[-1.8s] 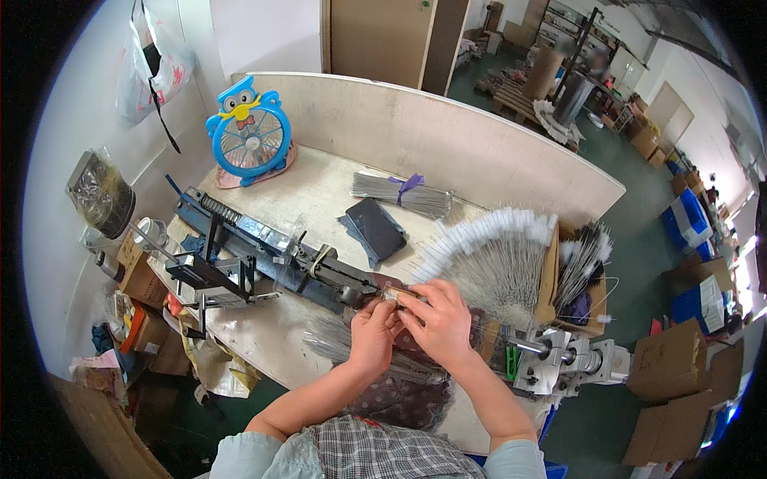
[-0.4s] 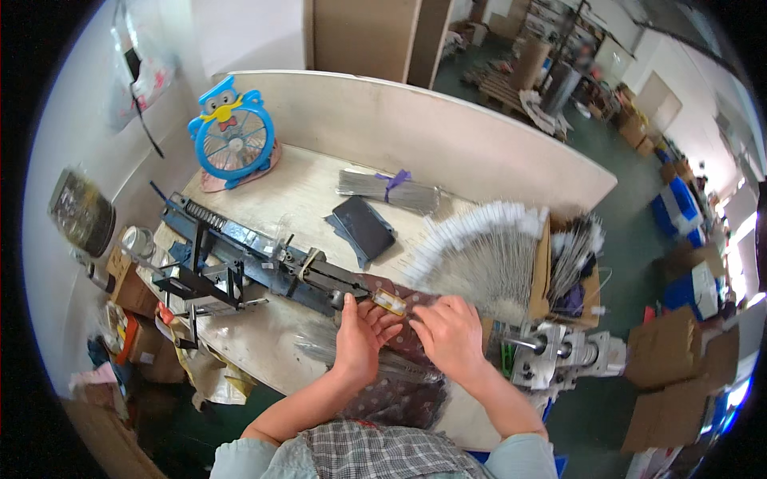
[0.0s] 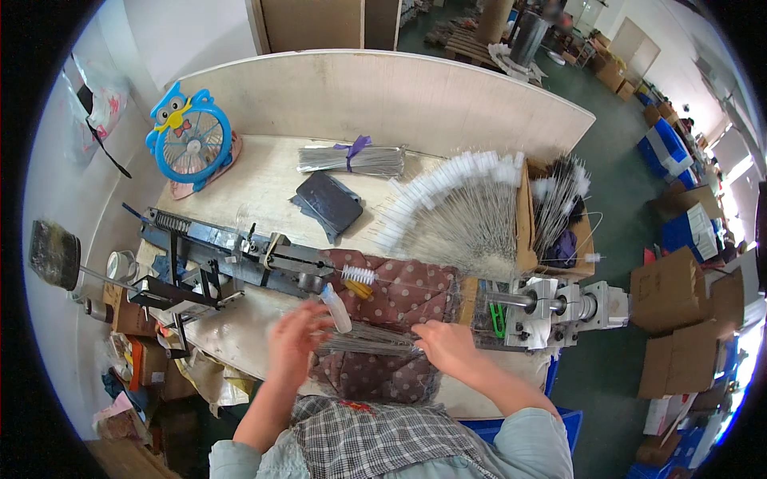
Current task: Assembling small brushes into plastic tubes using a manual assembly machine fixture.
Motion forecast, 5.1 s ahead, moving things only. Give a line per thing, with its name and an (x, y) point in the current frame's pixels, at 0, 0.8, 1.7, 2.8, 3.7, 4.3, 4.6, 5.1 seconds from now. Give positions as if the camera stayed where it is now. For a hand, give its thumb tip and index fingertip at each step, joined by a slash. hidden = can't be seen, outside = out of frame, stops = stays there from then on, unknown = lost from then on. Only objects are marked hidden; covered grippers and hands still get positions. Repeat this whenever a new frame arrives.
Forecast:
small yellow bristle clamp: (357, 289) (357, 289) (357, 289) (357, 289) (355, 294) (376, 310) (398, 277) (404, 298)
white-wrapped lever handle: (337, 309) (344, 314) (326, 311) (262, 292) (330, 304) stops
white-bristled wire brush: (358, 275) (358, 275) (377, 300) hidden hidden hidden hidden hidden
white-bristled wire brush: hidden hidden hidden hidden hidden hidden (365, 299) (365, 272)
left hand: (296, 312)/(306, 301) (330, 313)/(334, 306) (455, 288)/(454, 280) (268, 291)/(300, 311) (348, 312)/(335, 306) (224, 307)/(232, 310) (348, 306)/(357, 309) (366, 284)/(374, 286)
right hand: (415, 340)/(416, 334) (452, 341)/(451, 339) (504, 274)/(497, 258) (339, 276)/(343, 272) (358, 300)/(359, 286) (389, 314)/(377, 301) (407, 283)/(405, 272) (416, 294)/(412, 283)

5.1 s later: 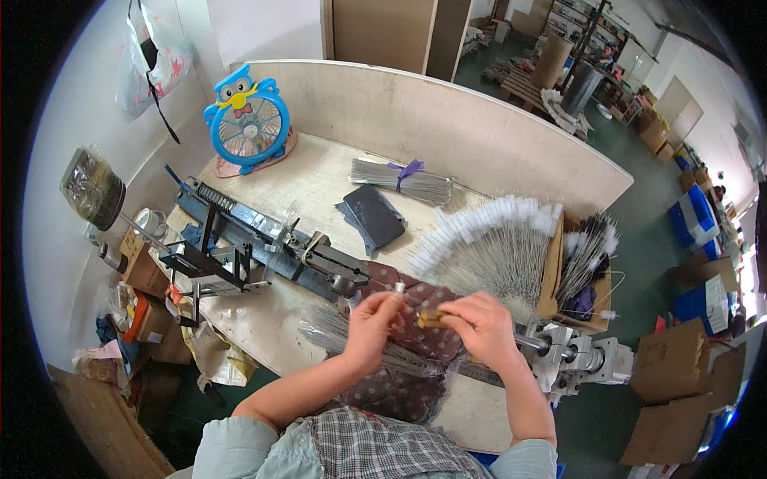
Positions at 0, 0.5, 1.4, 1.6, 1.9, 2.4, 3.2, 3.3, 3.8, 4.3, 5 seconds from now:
small yellow bristle clamp: (431, 319) (399, 291) (392, 283) (392, 284) (396, 283) (394, 282) (393, 285) (394, 285) (385, 304) stops
white-wrapped lever handle: (361, 314) (361, 314) (361, 314) (361, 314) (361, 314) (361, 314) (361, 314) (361, 314) (361, 314) (361, 314) (326, 299)
white-bristled wire brush: (399, 287) (383, 282) (384, 284) (378, 283) (381, 287) (385, 287) (386, 291) (390, 290) (403, 292) stops
left hand: (399, 298)/(406, 302) (381, 289)/(394, 298) (386, 288)/(393, 286) (384, 290)/(390, 285) (388, 292)/(394, 289) (378, 290)/(388, 286) (356, 282)/(384, 287) (349, 281)/(387, 288) (321, 311)/(328, 299) (182, 302)/(193, 306) (325, 293)/(353, 313)
right hand: (445, 317)/(444, 306) (400, 286)/(404, 279) (406, 302)/(405, 285) (400, 302)/(401, 283) (406, 303)/(406, 287) (396, 297)/(400, 277) (422, 312)/(424, 301) (424, 313)/(426, 304) (432, 368)/(432, 361) (452, 368)/(453, 360) (474, 386)/(475, 380)

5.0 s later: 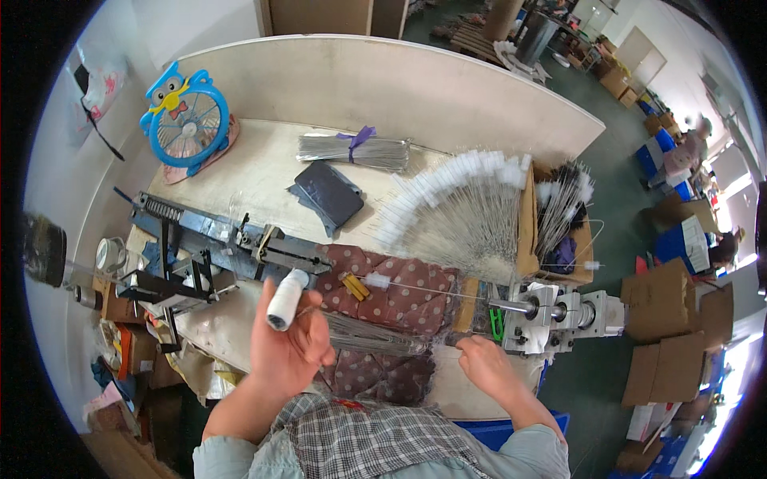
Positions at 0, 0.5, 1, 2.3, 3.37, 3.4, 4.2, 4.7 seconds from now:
small yellow bristle clamp: (355, 287) (355, 287) (355, 287) (355, 287) (382, 270) (384, 270) (351, 262) (349, 271)
white-wrapped lever handle: (286, 299) (280, 296) (280, 296) (332, 308) (335, 303) stops
white-bristled wire brush: hidden hidden hidden hidden (320, 297) (339, 293) (343, 269) (340, 271)
left hand: (283, 294)/(317, 310) (469, 299)/(472, 289) (447, 280)/(448, 273) (342, 296)/(341, 299) (301, 301)/(309, 303) (326, 298)/(336, 299) (342, 272)/(354, 277) (318, 267)/(347, 263)
right hand: (462, 355)/(462, 349) (570, 364)/(572, 358) (480, 278)/(480, 266) (365, 296)/(365, 280) (390, 282)/(390, 269) (395, 279)/(395, 266) (361, 267)/(364, 264) (347, 281)/(351, 257)

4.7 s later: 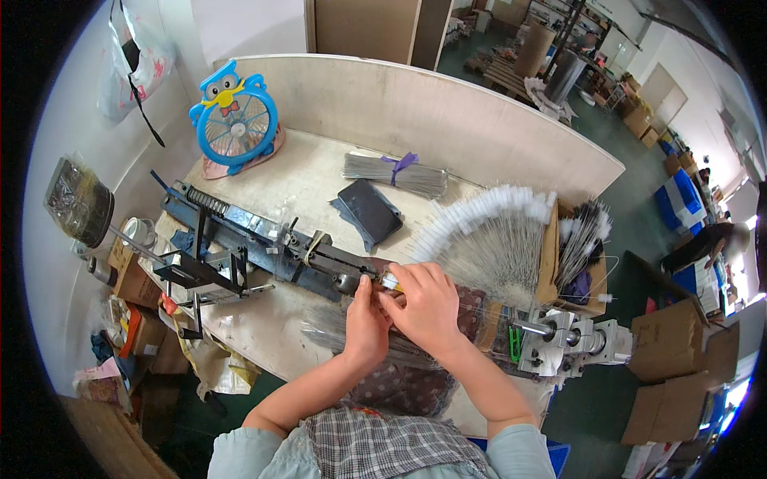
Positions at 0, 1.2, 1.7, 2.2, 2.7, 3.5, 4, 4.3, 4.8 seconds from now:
small yellow bristle clamp: (393, 284) (403, 278) (401, 279) (397, 299) stops
white-wrapped lever handle: (367, 315) (367, 315) (367, 315) (367, 315) (367, 315) (345, 300) (346, 310) stops
white-bristled wire brush: (389, 281) (401, 286) (397, 287) (405, 283) (413, 291) (413, 291) (407, 305) (412, 279) hidden
left hand: (364, 277)/(390, 277) (391, 285)/(396, 287) (391, 288)/(397, 288) (379, 295)/(393, 293) (177, 312)/(183, 311) (346, 279)/(370, 299) (471, 318)/(475, 311) (467, 301)/(467, 298) (357, 314)/(378, 331)
right hand: (391, 292)/(398, 271) (410, 295)/(413, 277) (422, 302)/(426, 289) (445, 315)/(446, 304) (450, 356)/(453, 350) (475, 358)/(473, 347) (537, 300)/(535, 287) (507, 300)/(508, 292) (396, 293)/(398, 287)

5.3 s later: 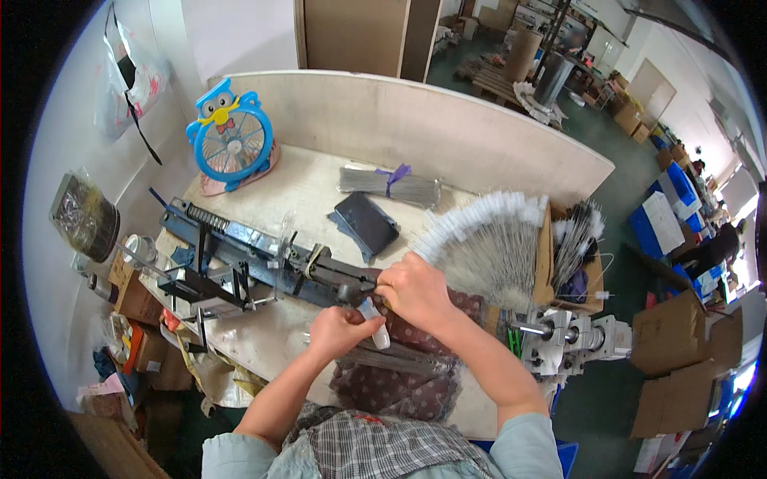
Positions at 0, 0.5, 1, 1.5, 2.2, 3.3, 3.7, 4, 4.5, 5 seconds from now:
small yellow bristle clamp: (390, 306) (387, 305) (394, 326) (432, 305) (396, 282) (394, 288) (396, 285) (394, 286) (394, 288) (391, 302)
white-wrapped lever handle: (374, 323) (357, 319) (366, 325) stops
white-bristled wire brush: hidden hidden hidden (426, 304) (399, 290) (399, 293) (389, 296) (388, 297) (391, 296) (415, 295)
left hand: (379, 322)/(360, 334) (376, 325)/(365, 324) (250, 307)/(257, 312) (415, 308)/(422, 313) (383, 295)/(389, 299) (390, 296)/(392, 292) (384, 295)/(390, 295) (392, 297)/(393, 296) (390, 295)/(393, 294) (353, 295)/(382, 294)
right hand: (381, 287)/(384, 284) (394, 318)/(396, 304) (400, 331)/(406, 321) (443, 307)/(443, 296) (404, 289)/(406, 281) (412, 306)/(409, 291) (406, 305)/(403, 289) (408, 305)/(407, 289) (407, 306)/(409, 289) (426, 312)/(428, 303)

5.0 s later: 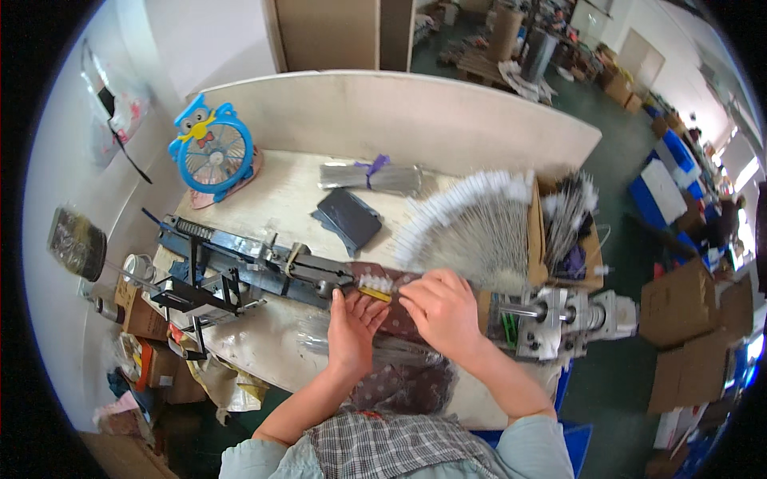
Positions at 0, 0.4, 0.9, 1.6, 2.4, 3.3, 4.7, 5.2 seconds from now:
small yellow bristle clamp: (375, 293) (374, 304) (374, 304) (374, 304) (374, 304) (374, 304) (411, 284) (425, 306)
white bristle tuft: hidden hidden hidden hidden hidden hidden (363, 307) (413, 288)
left hand: (336, 290)/(367, 287) (253, 330)/(257, 322) (205, 340)/(216, 339) (321, 318)/(349, 333) (455, 297)/(456, 288) (366, 315)/(352, 326) (351, 315)/(357, 318) (406, 297)/(413, 299)
right hand: (408, 301)/(408, 292) (429, 353)/(428, 348) (441, 349)/(442, 347) (473, 345)/(465, 333) (479, 305)/(480, 300) (366, 282)/(367, 277) (424, 292)/(424, 281) (437, 308)/(435, 295)

